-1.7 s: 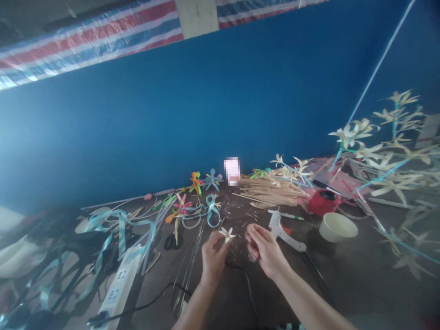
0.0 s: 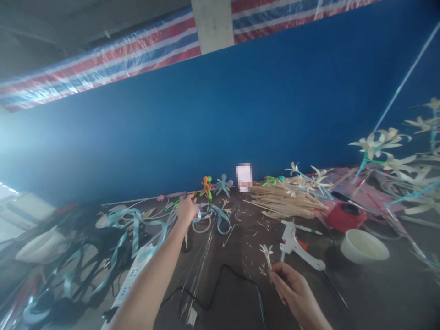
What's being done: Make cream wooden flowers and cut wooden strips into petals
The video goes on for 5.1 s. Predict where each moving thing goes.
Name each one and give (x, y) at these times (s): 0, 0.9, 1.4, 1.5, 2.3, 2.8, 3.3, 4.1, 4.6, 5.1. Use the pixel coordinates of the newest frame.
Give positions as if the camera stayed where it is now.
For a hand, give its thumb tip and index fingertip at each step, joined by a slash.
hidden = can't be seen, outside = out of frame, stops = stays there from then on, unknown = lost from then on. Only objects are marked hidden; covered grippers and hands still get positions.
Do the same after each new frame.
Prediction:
small cream wooden flower: (267, 253) (272, 256) (265, 255) (270, 257) (281, 212) (253, 195) (255, 197) (257, 202) (257, 212) (258, 219)
wire stem with cream flowers: (226, 211) (224, 210) (222, 210) (223, 209) (216, 173) (228, 194) (242, 197) (239, 203) (240, 201) (206, 182)
light blue ribbon: (220, 219) (224, 224) (214, 263) (215, 263) (214, 248) (251, 266) (255, 265) (257, 258) (259, 258) (227, 252)
left hand: (196, 200)/(194, 197) (209, 214)/(214, 216) (215, 213)/(217, 216) (218, 212)/(219, 215) (218, 182)/(219, 186) (238, 206)/(241, 209) (249, 214)/(252, 216) (253, 222)/(252, 224) (251, 219)/(252, 219) (210, 195)/(212, 195)
right hand: (271, 272)/(274, 281) (277, 275)/(279, 285) (270, 274)/(273, 285) (275, 277)/(277, 287) (284, 232)/(284, 235) (252, 215)/(252, 216) (258, 220)/(260, 225) (256, 226)/(265, 231) (256, 224)/(262, 231) (269, 207)/(272, 209)

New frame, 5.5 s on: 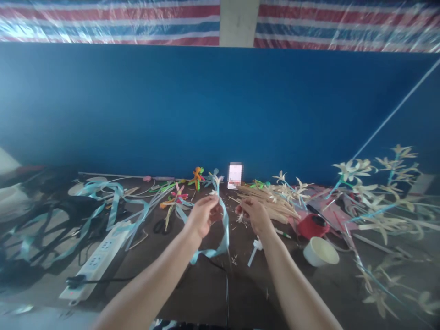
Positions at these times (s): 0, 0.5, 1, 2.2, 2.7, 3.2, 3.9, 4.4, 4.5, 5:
wire stem with cream flowers: (217, 189) (230, 198) (230, 201) (234, 203) (235, 204) (235, 204) (237, 203) stops
light blue ribbon: (220, 249) (237, 262) (238, 263) (234, 274) (235, 276) stops
left hand: (220, 199)/(219, 200) (234, 212)/(234, 214) (232, 215)/(233, 216) (235, 219)/(235, 222) (236, 220)/(237, 222) (236, 219)/(236, 223) (238, 218)/(238, 222) stops
right hand: (242, 203)/(242, 205) (241, 196)/(242, 197) (245, 201)/(246, 204) (253, 213)/(247, 215) (252, 214)/(248, 218) (249, 215)/(244, 217) (249, 219)/(239, 209) (247, 224)/(240, 216) (247, 223)/(242, 217) (254, 216)/(249, 217)

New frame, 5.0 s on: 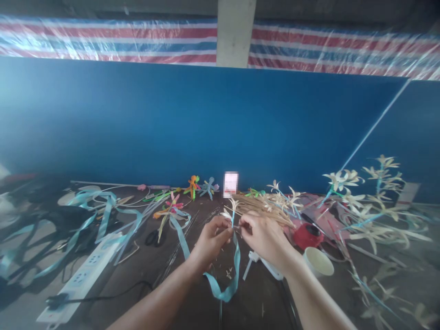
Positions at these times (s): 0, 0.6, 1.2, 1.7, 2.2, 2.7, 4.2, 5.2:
small cream wooden flower: hidden (225, 234) (271, 224) (269, 228) (286, 218) (275, 247) (238, 224) (236, 225)
wire stem with cream flowers: (232, 214) (227, 207) (220, 179) (172, 134) (116, 132) (211, 187) (226, 218) (227, 222)
light blue ribbon: (227, 292) (228, 276) (238, 216) (226, 198) (221, 199) (243, 269) (235, 280) (235, 280)
left hand: (233, 228)/(232, 232) (231, 220)/(232, 225) (224, 190)/(224, 194) (176, 144)/(176, 147) (125, 142)/(129, 143) (213, 199)/(212, 202) (229, 234)/(231, 232) (230, 236)/(231, 235)
right hand: (248, 226)/(243, 227) (235, 242)/(235, 242) (268, 236)/(263, 237) (269, 238)/(266, 238) (284, 229)/(281, 231) (283, 257)/(282, 252) (233, 235)/(235, 236) (235, 234)/(234, 238)

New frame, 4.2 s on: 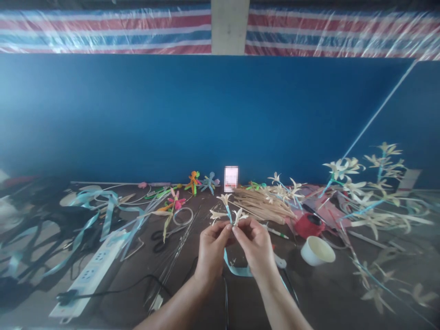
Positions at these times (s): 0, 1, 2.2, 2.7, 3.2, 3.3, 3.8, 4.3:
left hand: (231, 227)/(233, 225) (232, 229)/(233, 228) (232, 231)/(232, 231) (235, 233)/(235, 233) (237, 237)/(236, 233) (236, 236)/(235, 233) (234, 232)/(234, 234) (234, 230)/(235, 232)

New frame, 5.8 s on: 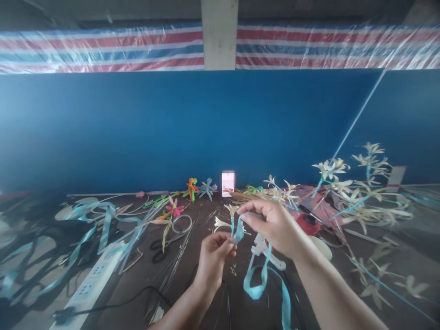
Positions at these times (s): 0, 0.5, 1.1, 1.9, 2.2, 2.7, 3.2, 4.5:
small cream wooden flower: (238, 225) (239, 228) (240, 232) (241, 235) (244, 235) (241, 232) (242, 230) (239, 224)
light blue ribbon: (256, 284) (254, 273) (262, 284) (262, 281) (264, 280) (263, 282) (264, 286) (264, 291)
left hand: (234, 238)/(235, 242) (232, 244)/(232, 246) (235, 248)/(235, 252) (230, 244)/(233, 246) (233, 245)/(236, 246) (230, 240)/(232, 242) (231, 238)/(234, 240) (232, 235)/(232, 225)
right hand: (245, 215)/(239, 214) (244, 204)/(242, 205) (235, 222)/(236, 226) (238, 222)/(240, 226) (237, 227)/(238, 229) (245, 227)/(236, 222) (240, 234)/(238, 227) (236, 230)/(229, 228)

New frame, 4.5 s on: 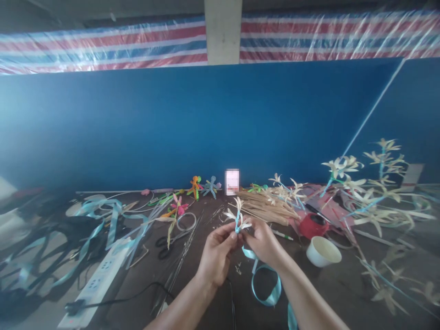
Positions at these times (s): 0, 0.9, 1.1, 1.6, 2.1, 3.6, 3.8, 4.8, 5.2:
wire stem with cream flowers: (238, 218) (230, 212) (229, 212) (229, 217) (230, 216) (226, 218) (226, 218) (236, 217) (239, 217)
light blue ribbon: (271, 293) (272, 295) (271, 295) (265, 291) (271, 294) (281, 280) (280, 279) (270, 284) (267, 286)
left hand: (237, 235)/(237, 224) (233, 230)/(235, 224) (231, 228)/(232, 223) (234, 230)/(231, 227) (235, 228)/(235, 226) (232, 228)/(230, 226) (233, 228)/(230, 227) (240, 231)/(240, 229) (234, 229)/(239, 225)
right hand: (241, 229)/(234, 227) (240, 225)/(239, 228) (240, 230)/(236, 230) (244, 235)/(238, 225) (246, 234)/(237, 226) (240, 240)/(234, 230) (241, 241)/(234, 230) (241, 229)/(241, 233) (245, 226)/(243, 232)

